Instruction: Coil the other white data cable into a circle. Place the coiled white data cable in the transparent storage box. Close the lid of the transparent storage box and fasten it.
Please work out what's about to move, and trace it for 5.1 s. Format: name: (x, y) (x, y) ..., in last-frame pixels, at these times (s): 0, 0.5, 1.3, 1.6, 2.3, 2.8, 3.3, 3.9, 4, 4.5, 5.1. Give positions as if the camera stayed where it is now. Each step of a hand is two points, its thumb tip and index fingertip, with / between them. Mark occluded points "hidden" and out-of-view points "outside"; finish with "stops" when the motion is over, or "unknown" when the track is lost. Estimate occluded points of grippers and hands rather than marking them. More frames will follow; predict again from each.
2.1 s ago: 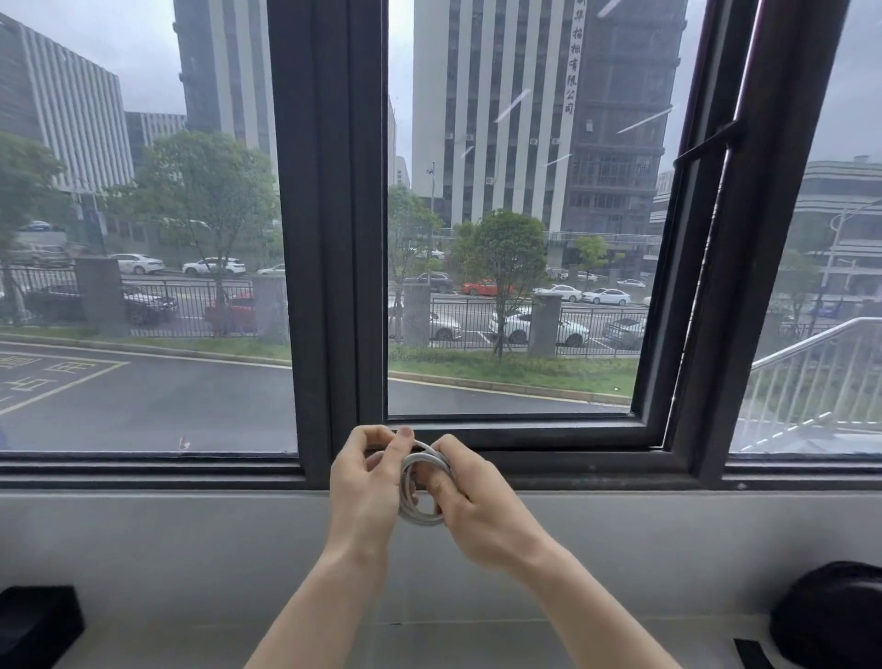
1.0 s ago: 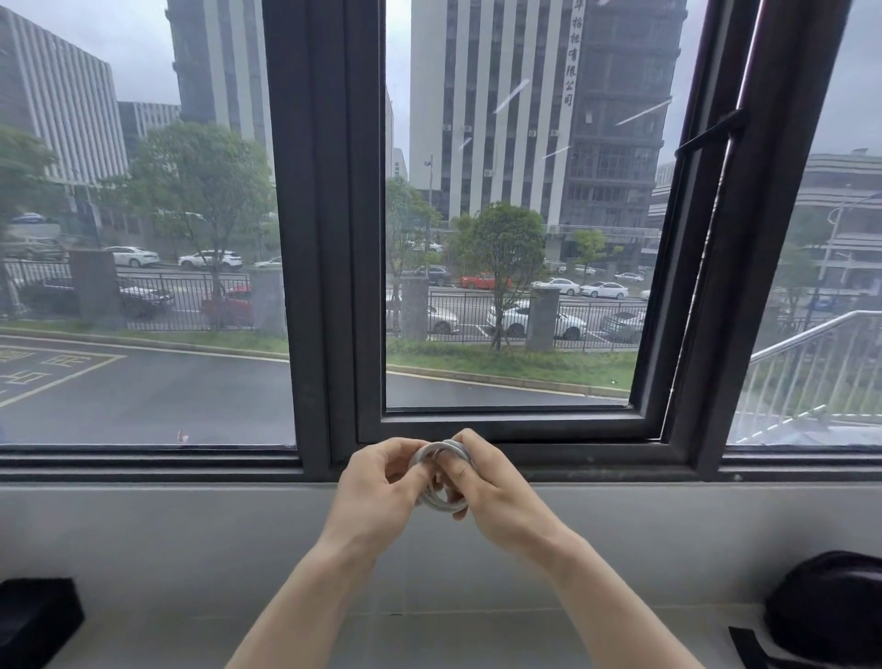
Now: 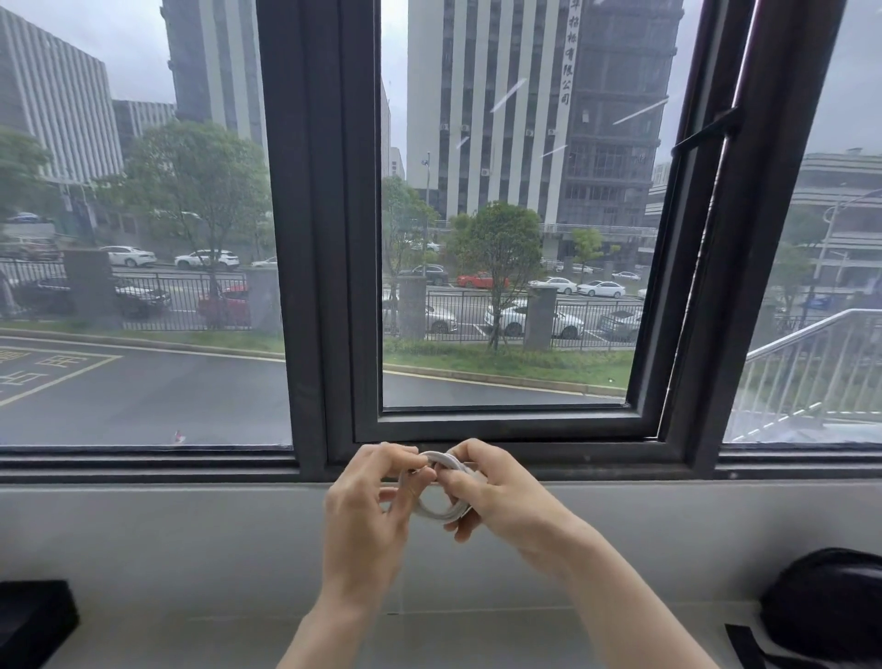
white data cable: (441, 487) (447, 491) (445, 626) outside outside outside outside stops
clear lid with blue seal: hidden hidden outside outside outside outside outside outside outside outside (389, 666)
left hand: (430, 468)/(428, 465) (415, 479)/(405, 487) (430, 627)/(428, 598) outside outside outside outside outside outside outside (317, 608)/(296, 610)
right hand: (437, 470)/(438, 478) (445, 474)/(459, 472) (464, 625)/(466, 609) outside outside outside outside outside outside outside (503, 652)/outside

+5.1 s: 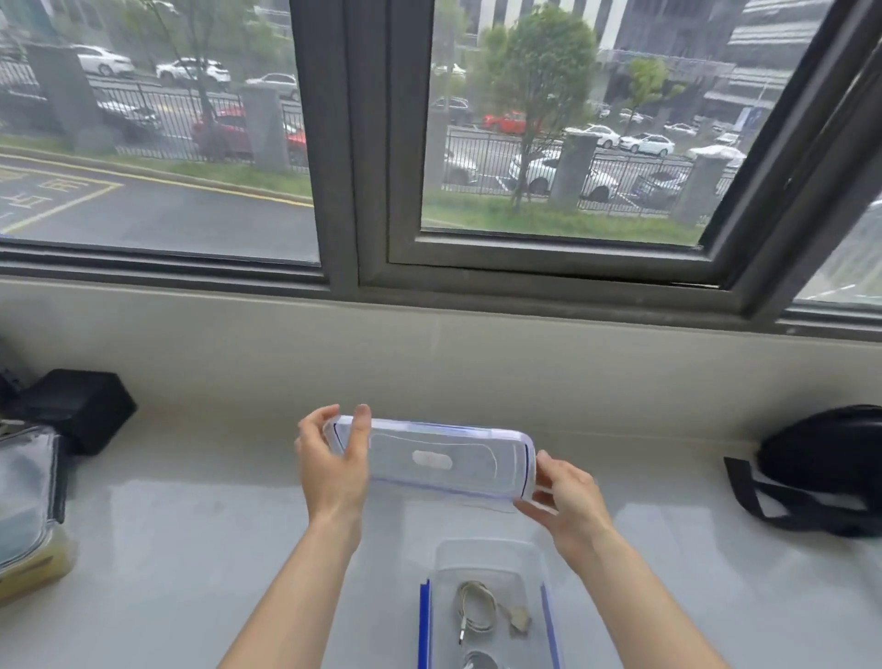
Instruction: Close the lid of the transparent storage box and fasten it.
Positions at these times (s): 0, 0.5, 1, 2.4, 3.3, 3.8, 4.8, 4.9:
clear lid with blue seal: (431, 459) (517, 577) (510, 623) (503, 663) (509, 654) (500, 653) stops
left hand: (363, 406)/(341, 408) (440, 504)/(424, 467) (464, 598)/(431, 559) (453, 654)/(438, 609) (456, 630)/(445, 598) (456, 636)/(418, 601) (455, 644)/(428, 618) (455, 642)/(427, 618)
right hand: (538, 458)/(524, 471) (576, 561)/(576, 574) (565, 639)/(571, 625) outside/(565, 657) (562, 645)/(577, 631) (559, 637)/(569, 628) (550, 657)/(557, 627) (548, 653)/(551, 629)

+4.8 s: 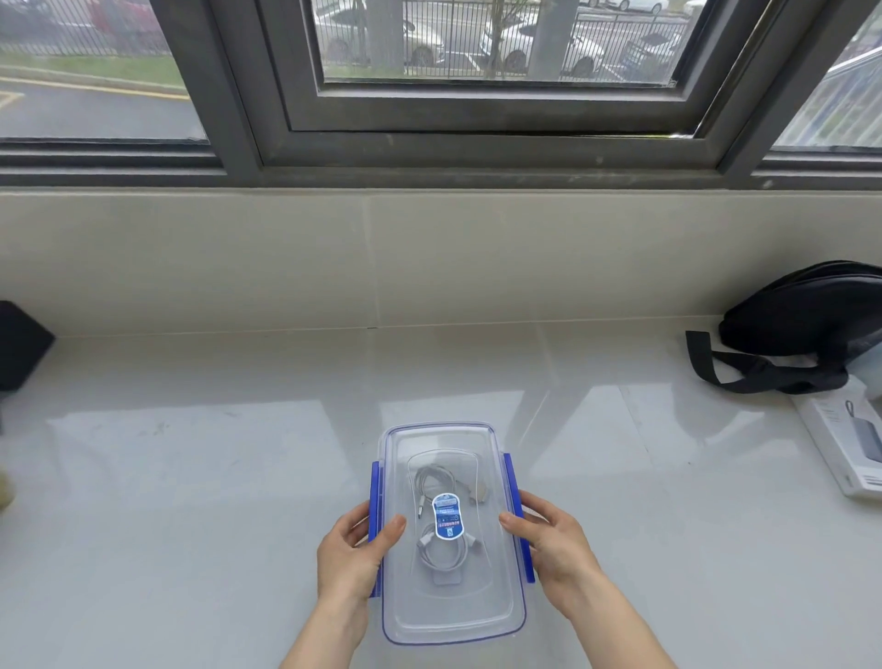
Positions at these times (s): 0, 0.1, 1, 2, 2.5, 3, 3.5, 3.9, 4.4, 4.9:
left hand: (404, 525)/(378, 505) (404, 524)/(378, 506) (398, 513)/(374, 495) (495, 513)/(488, 461) (488, 511)/(486, 462) (516, 527)/(485, 462) (513, 543)/(484, 474) (515, 539)/(485, 475) (490, 534)/(484, 483) (491, 535)/(487, 485)
right hand: (497, 526)/(507, 500) (496, 523)/(502, 502) (502, 513)/(504, 506) (506, 500)/(497, 498) (499, 499)/(496, 497) (520, 525)/(506, 496) (537, 534)/(509, 513) (527, 531)/(511, 512) (496, 518)/(502, 500) (510, 543)/(505, 520)

